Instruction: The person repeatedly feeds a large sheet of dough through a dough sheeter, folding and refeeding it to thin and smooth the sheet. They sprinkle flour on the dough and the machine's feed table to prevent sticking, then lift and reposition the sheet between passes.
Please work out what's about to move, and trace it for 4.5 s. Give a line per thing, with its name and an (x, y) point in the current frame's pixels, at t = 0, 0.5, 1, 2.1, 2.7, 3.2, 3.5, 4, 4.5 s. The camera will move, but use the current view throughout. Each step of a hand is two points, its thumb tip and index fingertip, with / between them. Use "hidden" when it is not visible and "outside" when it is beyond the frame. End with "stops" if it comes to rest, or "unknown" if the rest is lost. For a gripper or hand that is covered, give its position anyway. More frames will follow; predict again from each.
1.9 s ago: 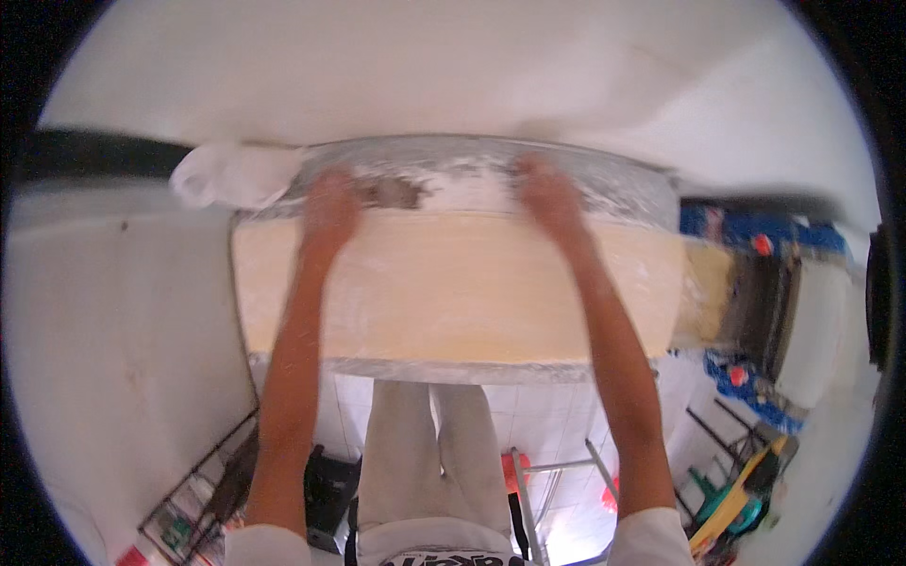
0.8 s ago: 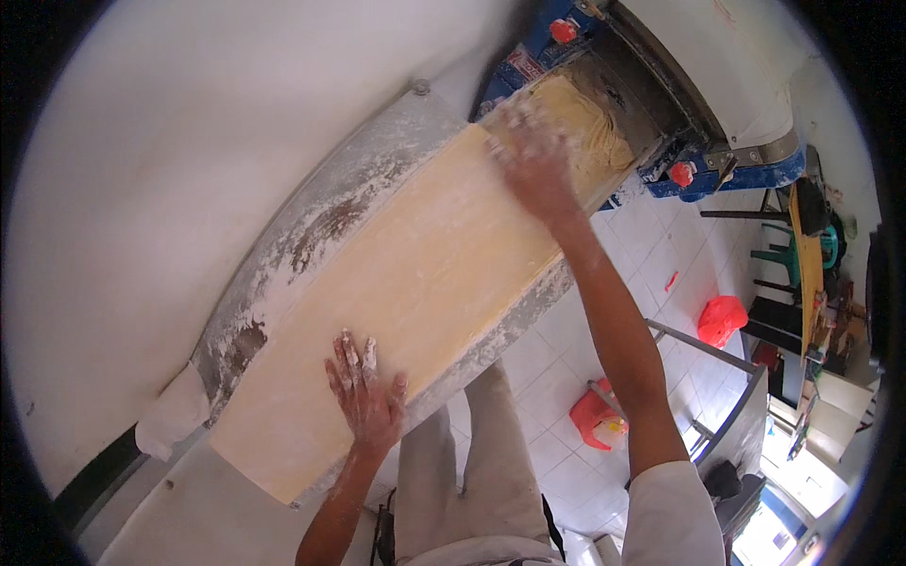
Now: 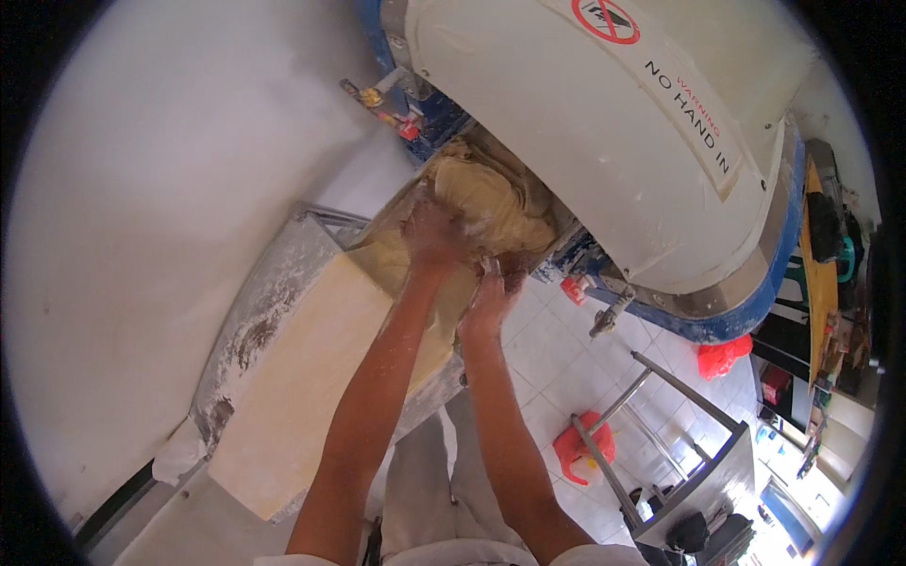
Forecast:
pale yellow dough sheet: (484, 205) (462, 211) (456, 211) (413, 246) (416, 234) (363, 227) (382, 239) (393, 273) hidden
left hand: (458, 217)/(422, 189) (431, 230)/(420, 224) (419, 201)/(413, 196) (401, 231)/(408, 217) (342, 224)/(350, 196) (241, 207)/(264, 183) (238, 189)/(259, 169) (225, 179)/(233, 151) unknown
right hand: (482, 258)/(513, 247) (494, 265)/(483, 263) (523, 223)/(496, 213) (483, 236)/(475, 221) (502, 250)/(495, 228) (440, 228)/(410, 225) (416, 301)/(393, 296) (433, 408)/(456, 312) unknown

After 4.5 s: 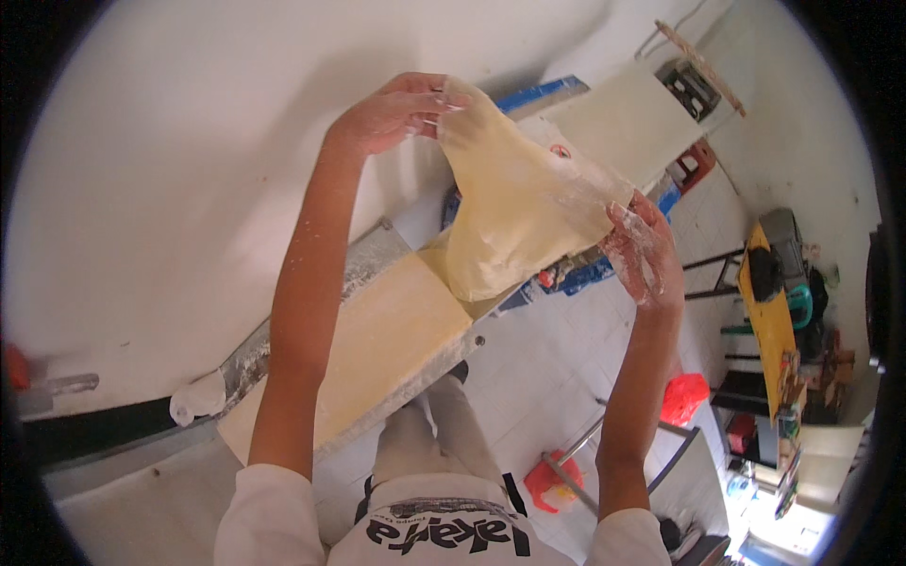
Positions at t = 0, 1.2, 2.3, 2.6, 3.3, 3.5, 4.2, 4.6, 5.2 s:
pale yellow dough sheet: (517, 198) (552, 156) (584, 109) (593, 94) (587, 121) (603, 115) (510, 185) (406, 306) (394, 327)
left hand: (443, 102)/(464, 96) (562, 9)/(559, 13) unknown
right hand: (613, 204)/(595, 179) (717, 133)/(683, 112) unknown

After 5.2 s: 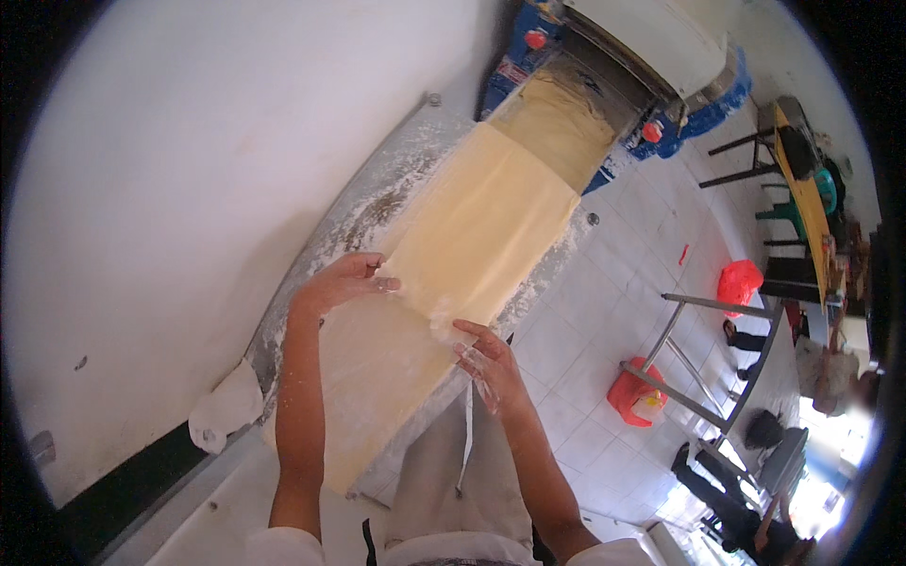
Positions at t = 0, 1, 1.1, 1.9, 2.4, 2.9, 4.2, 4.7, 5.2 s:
pale yellow dough sheet: (481, 226) (455, 257) (458, 253) (451, 264) (450, 271) (443, 275) (444, 274) (443, 277) (444, 283)
left hand: (400, 287)/(387, 282) (332, 339)/(322, 335) (335, 337)/(325, 334) (338, 364)/(324, 359) (347, 350)/(336, 349) (319, 364)/(310, 359) (322, 391)/(310, 383) (318, 383)/(312, 373) (321, 372)/(308, 367)
right hand: (458, 349)/(458, 326) (390, 414)/(393, 378) (392, 412)/(395, 377) (414, 430)/(407, 396) (406, 425)/(407, 388) (384, 457)/(381, 414) (372, 477)/(367, 431) (373, 467)/(371, 428) (380, 454)/(381, 409)

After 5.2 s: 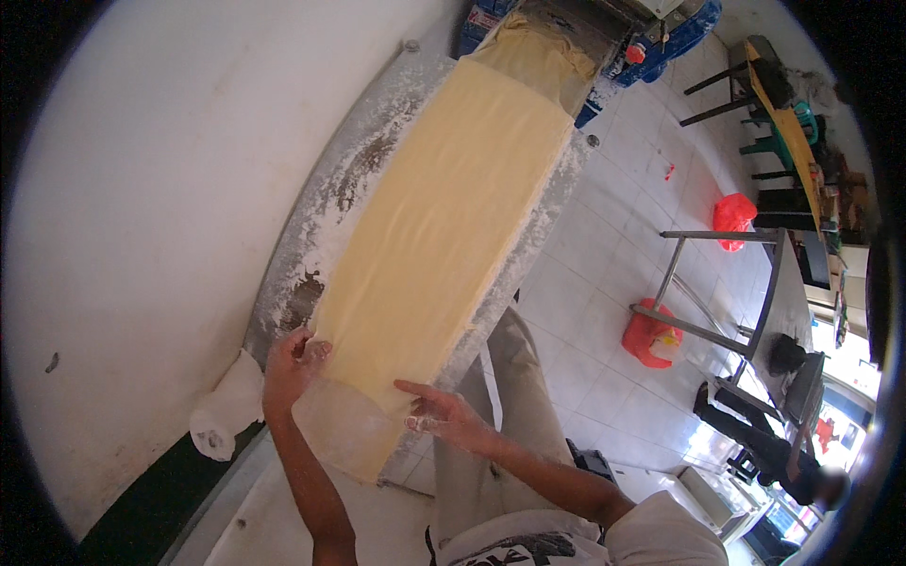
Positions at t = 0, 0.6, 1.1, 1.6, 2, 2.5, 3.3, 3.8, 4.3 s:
pale yellow dough sheet: (446, 226) (439, 231) (435, 243) (425, 252) (423, 264) (416, 272) (417, 275) (415, 275) (405, 298)
left hand: (326, 347)/(312, 344) (315, 373)/(302, 368) (312, 383)/(303, 385) (317, 387)/(307, 386) (309, 395)/(299, 390) (313, 404)/(299, 390) (312, 411)/(298, 405) (306, 424)/(294, 416) (315, 407)/(306, 401)
right hand: (406, 426)/(399, 376) (405, 443)/(396, 399) (403, 466)/(388, 419) (405, 463)/(388, 418) (410, 476)/(392, 432) (403, 477)/(389, 436) (403, 483)/(385, 442) (402, 484)/(384, 441) (404, 478)/(386, 434)

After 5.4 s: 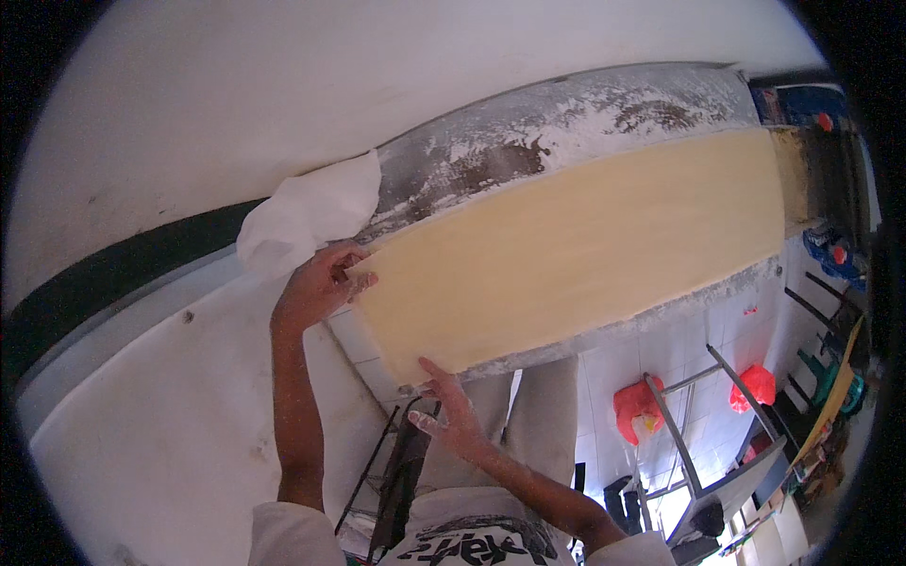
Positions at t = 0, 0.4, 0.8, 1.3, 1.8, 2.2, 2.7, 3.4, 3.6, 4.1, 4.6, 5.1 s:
pale yellow dough sheet: (573, 252) (570, 251) (570, 249) (598, 235) (626, 220) (626, 219) (582, 230) (561, 244) (561, 244) (561, 244) (561, 244) (545, 247)
left hand: (375, 281)/(366, 260) (354, 274)/(336, 262) (350, 269)/(331, 263) (469, 307)/(454, 260) (388, 295)/(346, 274) (396, 291)/(357, 272) (371, 300)/(333, 288) (494, 284)/(455, 246) (396, 327)/(355, 302) (355, 343)/(335, 332) (388, 328)/(376, 331) (382, 338)/(373, 341)
right hand: (409, 416)/(421, 362) (399, 421)/(406, 369) (398, 416)/(404, 365) (410, 411)/(412, 371) (798, 200)/(784, 196) (756, 122)/(753, 140) (747, 98)/(755, 117) (679, 179)/(694, 130) (563, 240)/(576, 180) (391, 349)/(368, 312) (508, 217)/(495, 199) (494, 238)/(487, 225)

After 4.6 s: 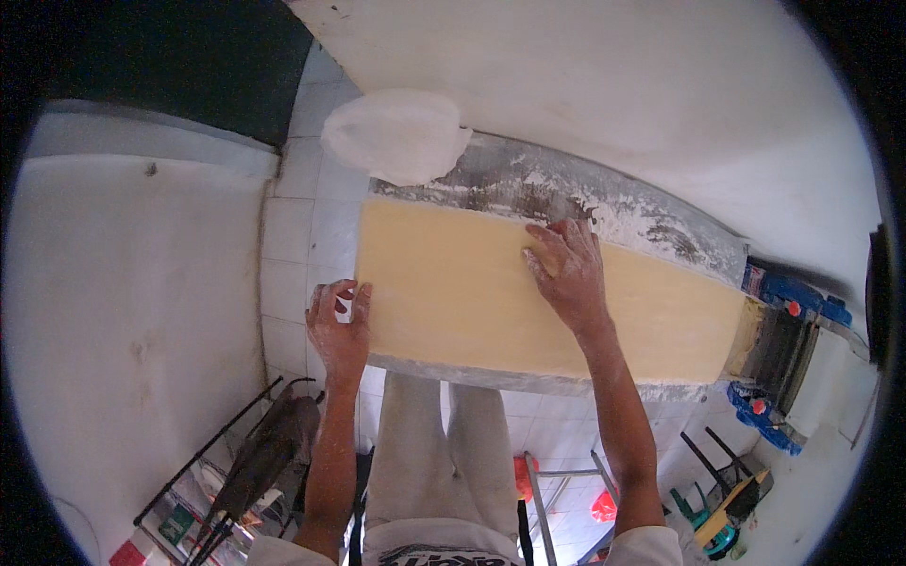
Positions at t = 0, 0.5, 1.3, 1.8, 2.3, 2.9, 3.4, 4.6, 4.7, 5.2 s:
pale yellow dough sheet: (545, 297) (535, 293) (526, 290) (528, 287) (540, 297) stops
left hand: (367, 290)/(354, 287) (360, 295)/(350, 293) (364, 302)/(354, 303) (361, 301)/(353, 306) (421, 315)/(406, 295) (343, 280)/(312, 239) (446, 297)/(447, 245) (426, 343)/(433, 313) (458, 372)/(465, 352) (492, 356)/(493, 347)
right hand: (535, 252)/(536, 232) (517, 261)/(522, 247) (496, 252)/(491, 214) (471, 227)/(464, 192) (503, 227)/(506, 208) (424, 297)/(463, 251) (502, 283)/(531, 247) (644, 353)/(668, 330) (621, 365)/(634, 348) (523, 405)/(522, 397)

